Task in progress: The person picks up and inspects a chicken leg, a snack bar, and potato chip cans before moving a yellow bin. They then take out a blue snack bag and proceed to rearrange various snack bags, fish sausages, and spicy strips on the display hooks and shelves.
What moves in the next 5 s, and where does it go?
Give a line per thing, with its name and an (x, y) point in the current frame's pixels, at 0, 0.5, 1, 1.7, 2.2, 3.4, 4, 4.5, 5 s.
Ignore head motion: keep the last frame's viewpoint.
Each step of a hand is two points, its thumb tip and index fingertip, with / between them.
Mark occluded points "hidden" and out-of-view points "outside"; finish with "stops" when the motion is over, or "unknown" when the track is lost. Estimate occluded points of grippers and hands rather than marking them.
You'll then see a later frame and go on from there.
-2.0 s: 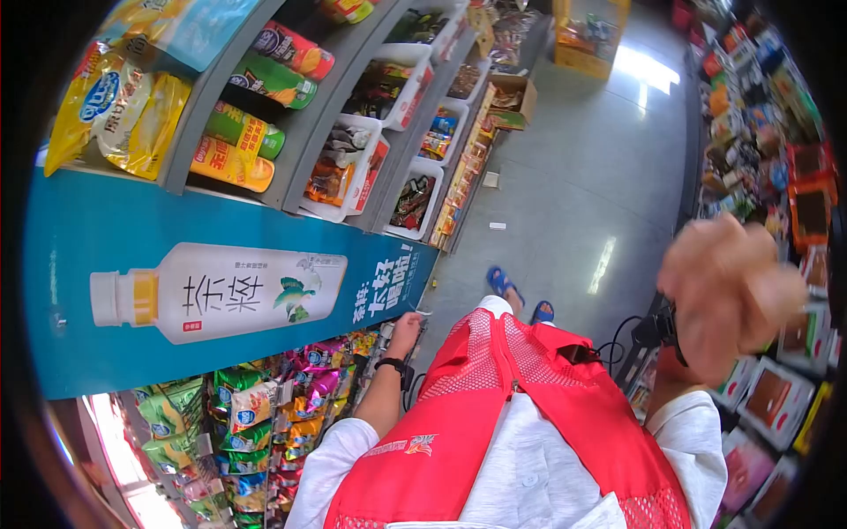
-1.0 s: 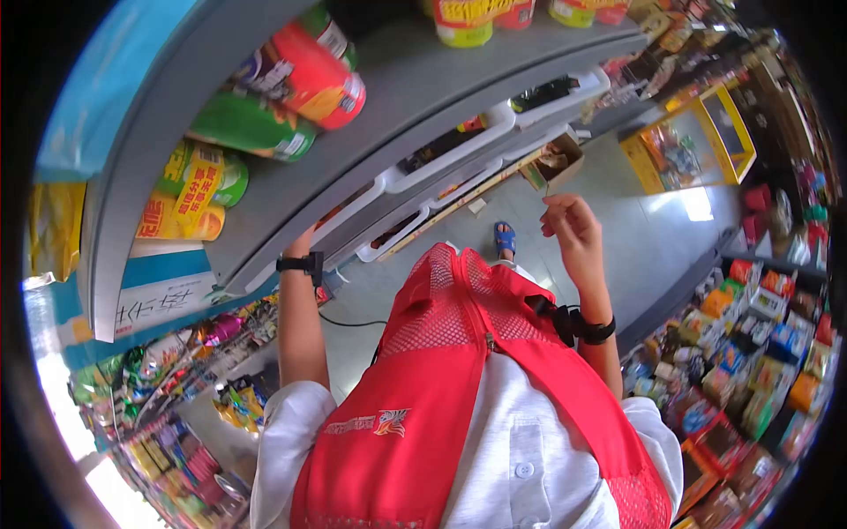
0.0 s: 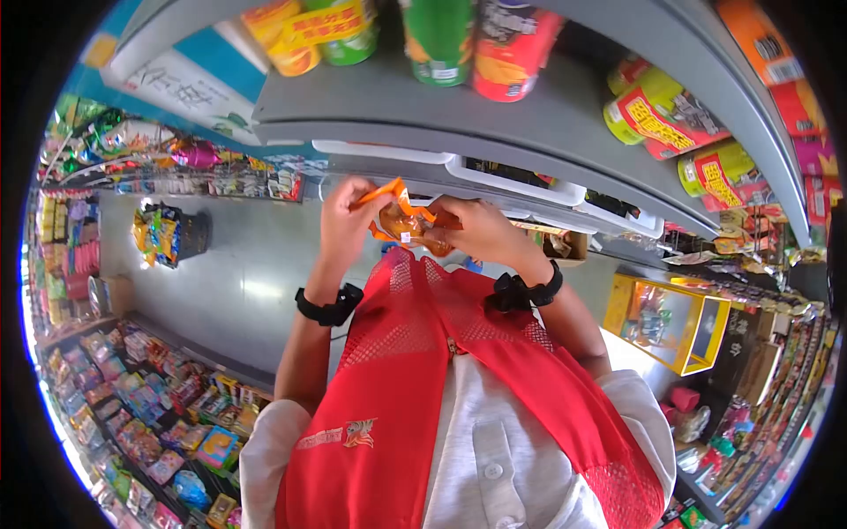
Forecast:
orange chicken leg packet: (408, 221) (374, 227) (356, 219) (355, 218) (377, 218) (384, 166) (382, 132) (375, 122) (375, 122)
left hand: (381, 195)/(378, 191) (357, 212)/(367, 197) (338, 215)/(344, 189) (331, 226)/(324, 191) (333, 240)/(336, 215) (372, 171)/(371, 157) (376, 130)/(360, 115) (350, 237)/(345, 231) (354, 339)/(355, 338)
right hand: (434, 237)/(439, 219) (394, 234)/(402, 231) (383, 256)/(387, 228) (400, 231)/(399, 205) (429, 206)/(418, 203) (552, 263)/(556, 247) (619, 294)/(622, 282) (594, 314)/(598, 303) (558, 377)/(563, 365)

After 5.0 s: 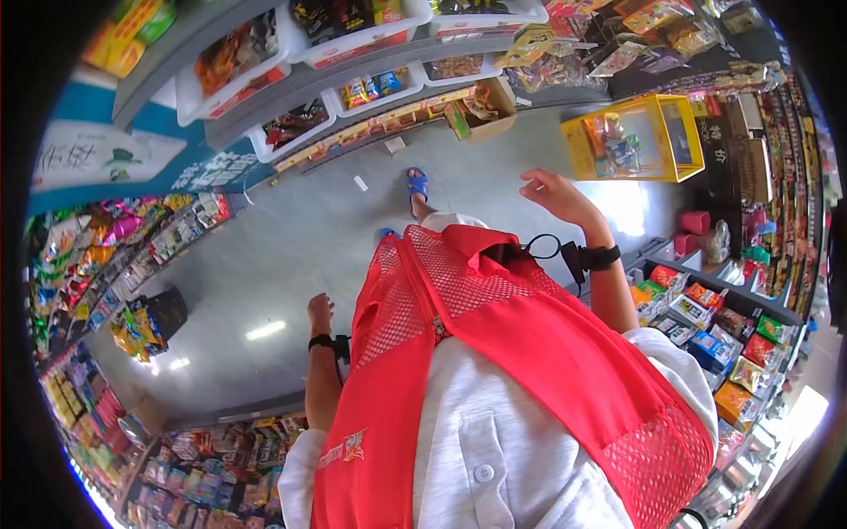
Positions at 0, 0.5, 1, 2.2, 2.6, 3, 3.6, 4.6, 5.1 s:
yellow and red snack bar: (355, 94) (355, 94) (355, 94) hidden (368, 123) (348, 219) (343, 254) (364, 196) (360, 195)
left hand: (324, 295)/(325, 294) (339, 317)/(340, 310) (330, 304)/(329, 297) (372, 362)/(371, 357) (351, 345)/(347, 340) (302, 257)/(292, 238) (362, 287)/(356, 273) (322, 295)/(322, 283) (308, 303)/(306, 289)
right hand: (523, 192)/(524, 181) (501, 197)/(502, 181) (433, 162)/(435, 153) (347, 103)/(363, 92) (395, 143)/(399, 131) (394, 214)/(382, 187) (335, 223)/(329, 211) (369, 206)/(358, 187) (363, 185)/(356, 180)

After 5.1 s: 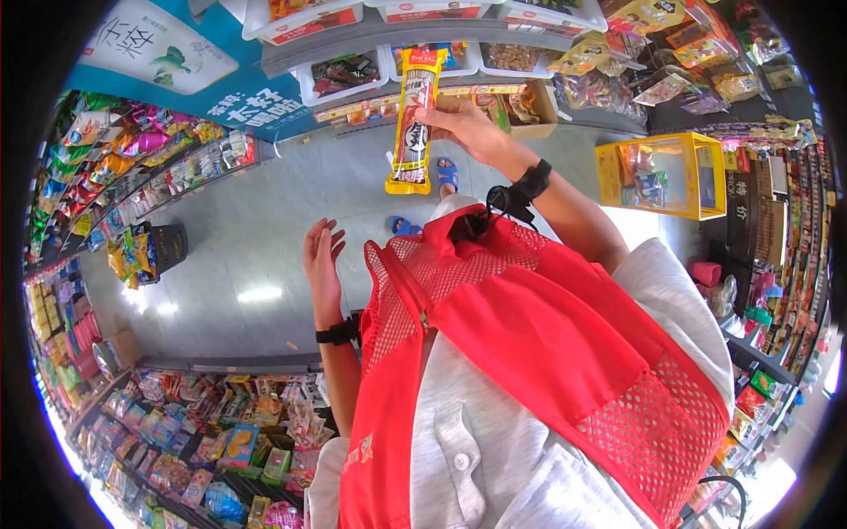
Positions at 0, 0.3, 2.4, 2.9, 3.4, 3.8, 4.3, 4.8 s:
yellow and red snack bar: (416, 122) (407, 126) (410, 71) (418, 64) stops
left hand: (324, 233)/(325, 220) (324, 236)/(325, 225) (344, 208)/(343, 205) (338, 149)/(340, 146) outside unknown
right hand: (421, 112)/(411, 112) (416, 116)/(403, 114) (419, 65)/(419, 69) (535, 132)/(531, 133) (589, 77)/(579, 80) (606, 34)/(594, 36) (634, 28)/(620, 24) (606, 18)/outside

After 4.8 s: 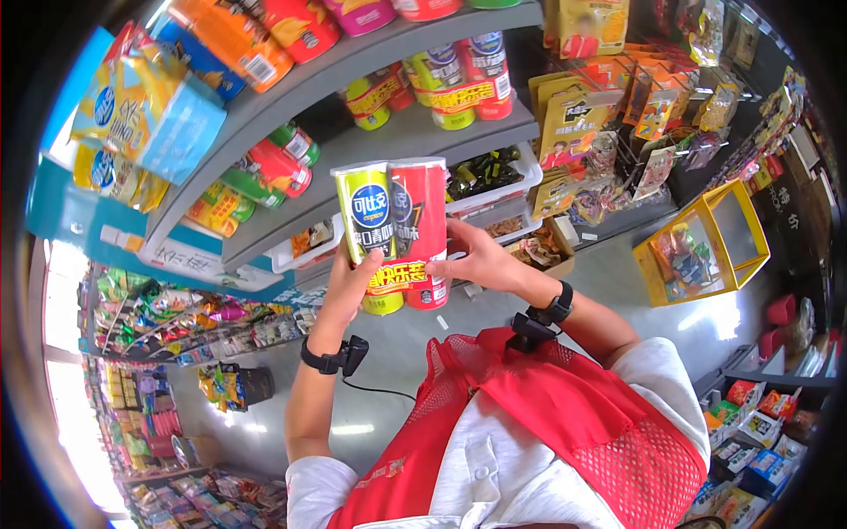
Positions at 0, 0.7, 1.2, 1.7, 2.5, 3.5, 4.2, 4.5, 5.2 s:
lime and red chip can twin pack: (394, 234) (360, 234) (328, 187) (337, 176) (325, 129) (327, 142) (318, 142) (327, 135) (327, 135)
left hand: (378, 250)/(371, 227) (331, 258)/(293, 210) (319, 217)/(274, 179) (312, 224)/(274, 197) (305, 175)/(271, 156) (306, 149)/(286, 135) (325, 172)/(289, 153) (344, 179)/(328, 157) (440, 114)/(413, 92)
right hand: (429, 269)/(427, 228) (381, 236)/(361, 182) (367, 182)/(333, 148) (361, 191)/(336, 149) (354, 153)/(338, 127) (337, 141)/(342, 110) (352, 135)/(356, 111) (475, 106)/(492, 84) (490, 124)/(512, 77)

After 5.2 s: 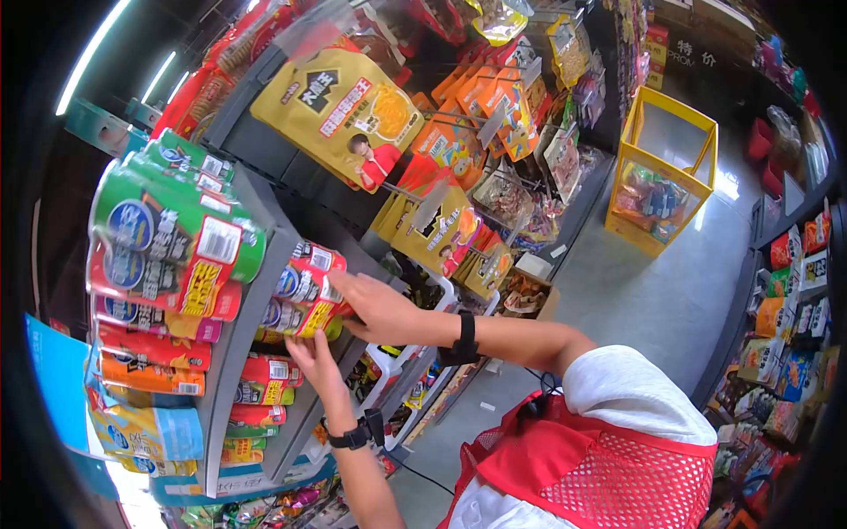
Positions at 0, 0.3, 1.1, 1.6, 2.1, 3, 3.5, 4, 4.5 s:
lime and red chip can twin pack: (304, 302) (293, 321) (301, 322) stops
gold snack bag with red corner: (339, 116) (339, 116) (339, 116) (339, 116) (342, 108) (337, 98) (351, 117) (359, 122) (362, 111)
left hand: (317, 333)/(290, 323) (312, 357)/(286, 350) (498, 422)/(482, 406) (499, 346)/(494, 331) (349, 147)/(317, 159) (339, 117)/(336, 119) (331, 130)/(324, 128) (329, 138)/(311, 137) (322, 135)/(320, 140)
right hand: (351, 323)/(333, 277) (346, 333)/(325, 296) (526, 386)/(511, 372) (591, 309)/(581, 297) (601, 191)/(593, 187) (557, 167)/(549, 165) (552, 171)/(543, 170) (521, 91)/(512, 91) (389, 51)/(384, 52)

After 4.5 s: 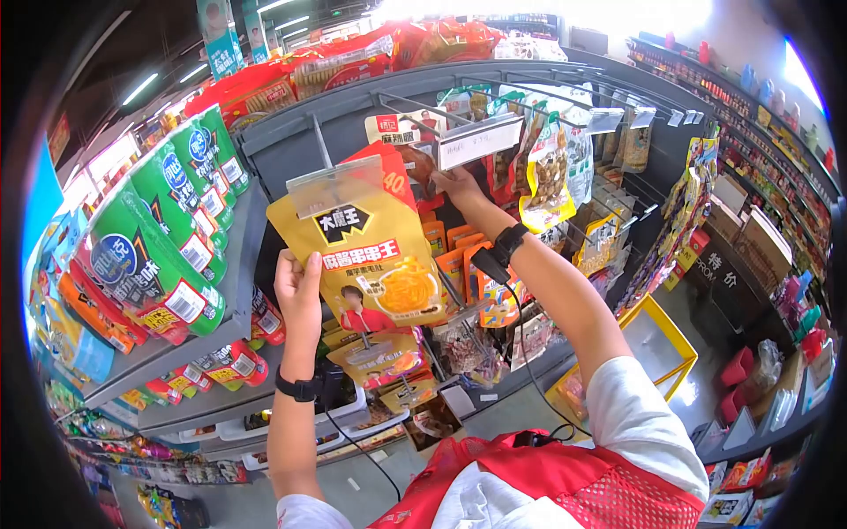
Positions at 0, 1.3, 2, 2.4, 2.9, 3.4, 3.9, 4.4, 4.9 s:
cream and red braised meat packet: (410, 159) (463, 195) (457, 208) stops
left hand: (314, 255)/(312, 254) (306, 316)/(290, 296) (361, 464)/(353, 456) (410, 506)/(402, 498) (430, 498)/(424, 491) (529, 395)/(522, 387) (559, 368)/(551, 360) (565, 383)/(556, 375) (563, 436)/(556, 427)
right hand: (435, 176)/(432, 172) (518, 236)/(516, 219) (561, 347)/(559, 341) (615, 401)/(612, 395) (631, 384)/(628, 379) (624, 369)/(624, 364) (620, 390)/(621, 388) (629, 390)/(630, 381) (646, 417)/(647, 410)

